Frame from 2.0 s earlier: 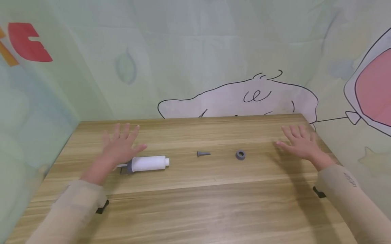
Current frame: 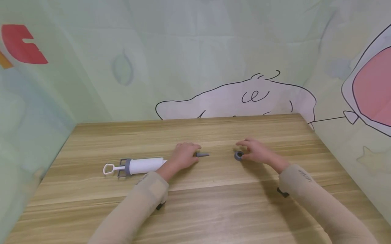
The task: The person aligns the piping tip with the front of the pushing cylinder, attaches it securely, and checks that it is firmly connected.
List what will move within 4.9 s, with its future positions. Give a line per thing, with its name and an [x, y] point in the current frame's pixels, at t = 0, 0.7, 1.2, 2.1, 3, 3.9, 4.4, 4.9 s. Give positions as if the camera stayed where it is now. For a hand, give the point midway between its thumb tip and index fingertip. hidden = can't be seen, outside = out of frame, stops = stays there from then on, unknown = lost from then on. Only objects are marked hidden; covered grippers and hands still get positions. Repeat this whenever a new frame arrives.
gray conical piping tip: [202, 155] [202, 155] [203, 157] [204, 153] [212, 153] [216, 155] [219, 155] [219, 156]
gray coupler ring: [238, 156] [238, 156] [238, 155] [234, 150] [227, 150] [219, 155] [216, 155] [215, 157]
left hand: [193, 153] [193, 156] [193, 155] [193, 153] [200, 154] [205, 155] stops
right hand: [231, 150] [229, 155] [229, 155] [227, 150] [219, 152] [211, 155] [208, 156] [207, 157]

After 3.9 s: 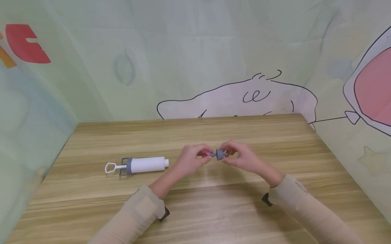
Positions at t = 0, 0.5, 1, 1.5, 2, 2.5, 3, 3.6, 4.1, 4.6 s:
gray conical piping tip: [217, 155] [220, 155] [220, 155] [221, 156] [222, 157] [223, 158] stops
left hand: [206, 155] [207, 155] [206, 157] [205, 157] [205, 157] [192, 154] [173, 153] [154, 157] [150, 163] [156, 164]

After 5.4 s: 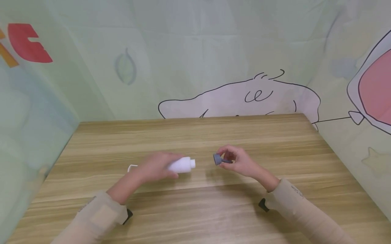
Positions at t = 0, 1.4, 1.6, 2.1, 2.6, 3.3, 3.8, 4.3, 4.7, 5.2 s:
white piping cylinder with plunger: [170, 167] [186, 168] stops
gray coupler ring: [218, 159] [210, 162] stops
left hand: [174, 166] [190, 166] stops
right hand: [211, 160] [204, 163] stops

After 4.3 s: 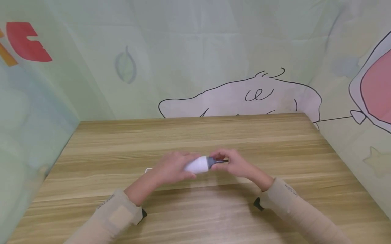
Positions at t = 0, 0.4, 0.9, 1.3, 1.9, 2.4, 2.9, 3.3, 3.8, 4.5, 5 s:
white piping cylinder with plunger: [187, 167] [187, 167] [187, 167] [185, 167] [186, 166] [188, 168] [188, 168] [188, 167] [188, 168] [190, 165] [191, 156]
gray conical piping tip: [221, 161] [221, 161] [221, 161] [220, 161] [220, 160] [221, 163] [221, 163] [220, 163] [221, 164] [223, 157] [221, 152]
gray coupler ring: [211, 162] [211, 163] [211, 162] [209, 163] [210, 162] [212, 164] [212, 164] [211, 164] [212, 165] [213, 159] [213, 153]
left hand: [191, 166] [192, 166] [192, 166] [190, 165] [191, 165] [193, 167] [192, 167] [192, 167] [192, 168] [185, 164] [183, 155]
right hand: [202, 162] [203, 161] [202, 161] [203, 161] [201, 158] [204, 165] [205, 165] [204, 166] [205, 167] [207, 159] [206, 154]

